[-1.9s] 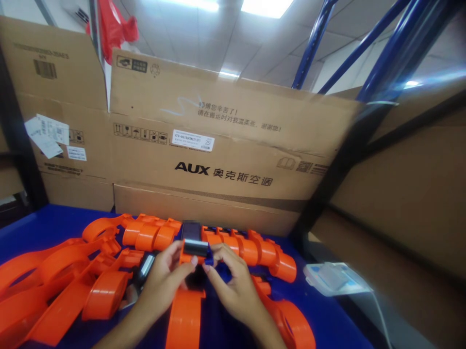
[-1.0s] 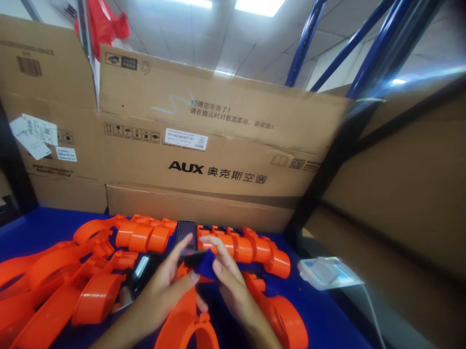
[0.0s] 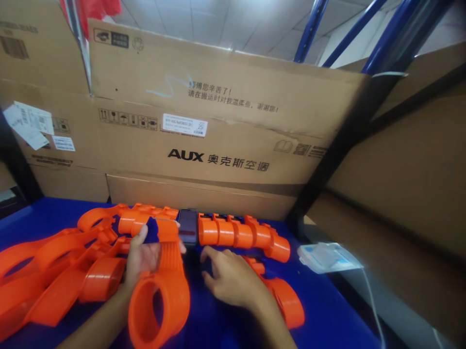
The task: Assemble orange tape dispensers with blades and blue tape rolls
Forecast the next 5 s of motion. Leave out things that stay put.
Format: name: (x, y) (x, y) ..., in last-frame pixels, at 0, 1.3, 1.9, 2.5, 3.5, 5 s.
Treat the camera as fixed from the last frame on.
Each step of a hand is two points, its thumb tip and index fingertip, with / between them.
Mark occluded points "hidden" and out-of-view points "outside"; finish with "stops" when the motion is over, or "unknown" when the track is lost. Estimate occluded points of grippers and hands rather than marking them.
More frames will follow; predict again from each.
orange tape dispenser body: (162, 291) hidden (205, 261) (185, 249) (180, 234) (218, 242)
small blue plastic side piece: (151, 231) hidden (176, 243) hidden hidden hidden
flat blue plastic guard: hidden (201, 232) (203, 235) (201, 246) (190, 247) hidden
right hand: (211, 272)/(204, 262) (210, 237)/(209, 237) (211, 243)/(210, 231) (197, 264)/(202, 226) (193, 262)/(199, 225) (235, 247)/(239, 230)

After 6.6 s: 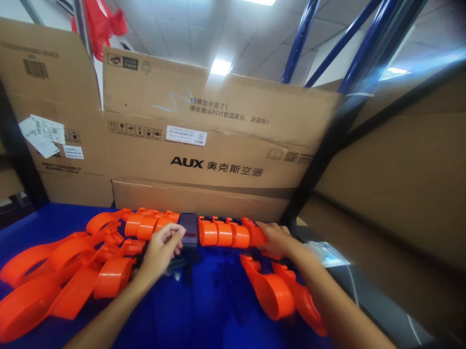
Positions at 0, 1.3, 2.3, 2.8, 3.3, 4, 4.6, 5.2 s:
orange tape dispenser body: (256, 234) (162, 250) (162, 254) (168, 269) (177, 277) (185, 285) (183, 272) (184, 281)
silver metal blade: hidden hidden hidden (205, 237) (211, 228) (209, 231) (202, 224) (193, 228)
left hand: (183, 229)/(185, 231) (164, 217)/(174, 235) (163, 216)/(173, 237) (174, 224)/(175, 230) (186, 230)/(189, 241) (192, 237)/(195, 237) (185, 230)/(187, 235) (191, 235)/(193, 242)
right hand: (261, 245)/(252, 222) (208, 251)/(207, 257) (190, 275)/(191, 277) (209, 239)/(210, 246) (214, 230)/(212, 229) (212, 233)/(210, 234) (217, 226)/(215, 225) (208, 237)/(202, 234)

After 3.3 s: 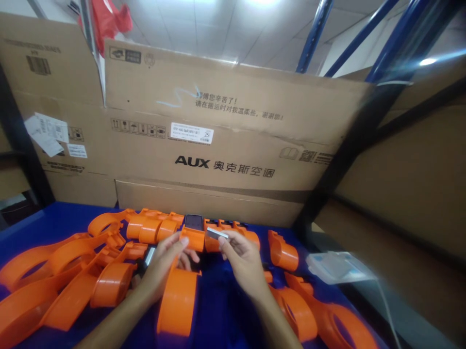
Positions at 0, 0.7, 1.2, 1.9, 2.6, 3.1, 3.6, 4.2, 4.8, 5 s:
orange tape dispenser body: (179, 291) (187, 300) (186, 283) (187, 295) (181, 284) (177, 277) (179, 283) (195, 301) (181, 291) (179, 287)
silver metal blade: (217, 234) (215, 237) (207, 228) (197, 233) (191, 226) (187, 221) (189, 223) (200, 235) hidden hidden
black plastic blade holder: hidden hidden hidden hidden hidden hidden (201, 253) (205, 241) (188, 232) (184, 228)
left hand: (190, 235)/(193, 248) (196, 243)/(200, 243) (189, 235)/(191, 240) (196, 241)/(197, 248) unknown
right hand: (220, 237)/(218, 234) (218, 239)/(216, 241) (224, 232)/(222, 230) (214, 244)/(207, 240) (194, 292)/(191, 272) (192, 291)/(190, 278) (212, 255)/(206, 249) (215, 247)/(209, 238) (214, 249)/(208, 249) (214, 266)/(209, 264)

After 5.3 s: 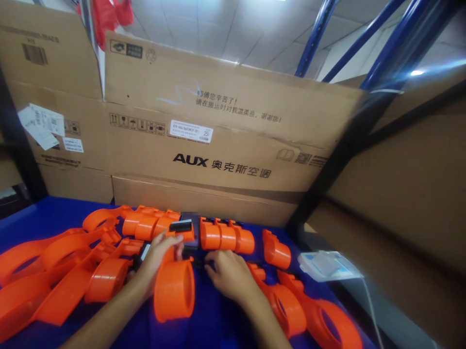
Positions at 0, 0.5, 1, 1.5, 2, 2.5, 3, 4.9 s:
orange tape dispenser body: (174, 282) (174, 282) (182, 288) (184, 294) (186, 296) (185, 298) (185, 300) (169, 300)
black plastic blade holder: (181, 226) (180, 226) (187, 230) (191, 235) (192, 237) (194, 240) (195, 242) hidden
small blue plastic side piece: hidden hidden (211, 245) (210, 236) (209, 246) (208, 251) (208, 251) (173, 235)
left hand: (182, 236)/(178, 243) (183, 236)/(178, 241) (191, 237)/(191, 232) (194, 241)/(192, 233) (196, 244)/(194, 236) (197, 248)/(195, 237) (199, 241)/(198, 227) (173, 229)/(193, 236)
right hand: (209, 265)/(206, 263) (205, 273)/(204, 262) (207, 245)/(207, 247) (213, 239)/(211, 238) (211, 253)/(209, 257) (209, 254)/(214, 263) (208, 254)/(215, 265) (212, 261)/(216, 263)

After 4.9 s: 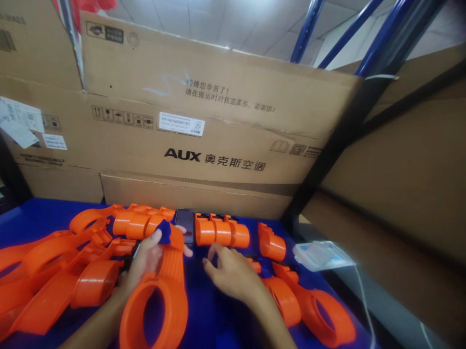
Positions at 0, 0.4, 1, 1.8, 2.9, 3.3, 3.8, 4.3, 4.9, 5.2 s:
orange tape dispenser body: (160, 301) (173, 303) (193, 307) (203, 263) (181, 244) (182, 238) (180, 237) (191, 255) (182, 238) (182, 244)
small blue plastic side piece: (164, 233) (173, 240) (186, 251) (178, 252) hidden hidden hidden hidden hidden hidden
flat blue plastic guard: hidden hidden (206, 240) (210, 236) (202, 248) (195, 250) (194, 249) (207, 244) (169, 223) (171, 225)
right hand: (207, 257)/(211, 258) (212, 272)/(207, 271) (211, 236)/(208, 229) (215, 243)/(211, 228) (195, 262)/(201, 224) (196, 260)/(200, 229) (196, 259)/(200, 229) (204, 257)/(204, 227) (200, 260)/(204, 228) (189, 271)/(203, 241)

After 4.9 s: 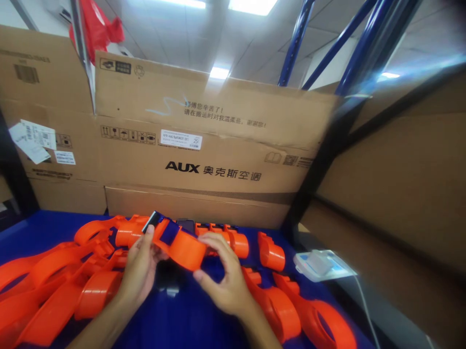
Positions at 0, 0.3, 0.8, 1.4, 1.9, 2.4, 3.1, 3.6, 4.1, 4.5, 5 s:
orange tape dispenser body: (182, 247) (182, 253) (256, 220) (253, 240) stops
orange tape dispenser body: (271, 253) (271, 253) (271, 253) (272, 257) (272, 259) (270, 256) (202, 248) (158, 267) (155, 273) stops
left hand: (157, 227)/(160, 235) (157, 225)/(161, 236) (164, 232)/(172, 235) (162, 230)/(171, 236) (166, 230)/(172, 239) (168, 231)/(174, 239) (175, 235)/(175, 223) (160, 227)/(169, 241) (161, 230)/(166, 244) stops
right hand: (199, 269)/(202, 238) (189, 280)/(202, 250) (261, 220)/(274, 219) (255, 234)/(259, 233) (270, 240)/(274, 238) (269, 239)/(276, 237) (205, 252)/(212, 245) (190, 267)/(187, 268) (181, 289)/(179, 290) (186, 288)/(183, 291) (190, 281)/(187, 282)

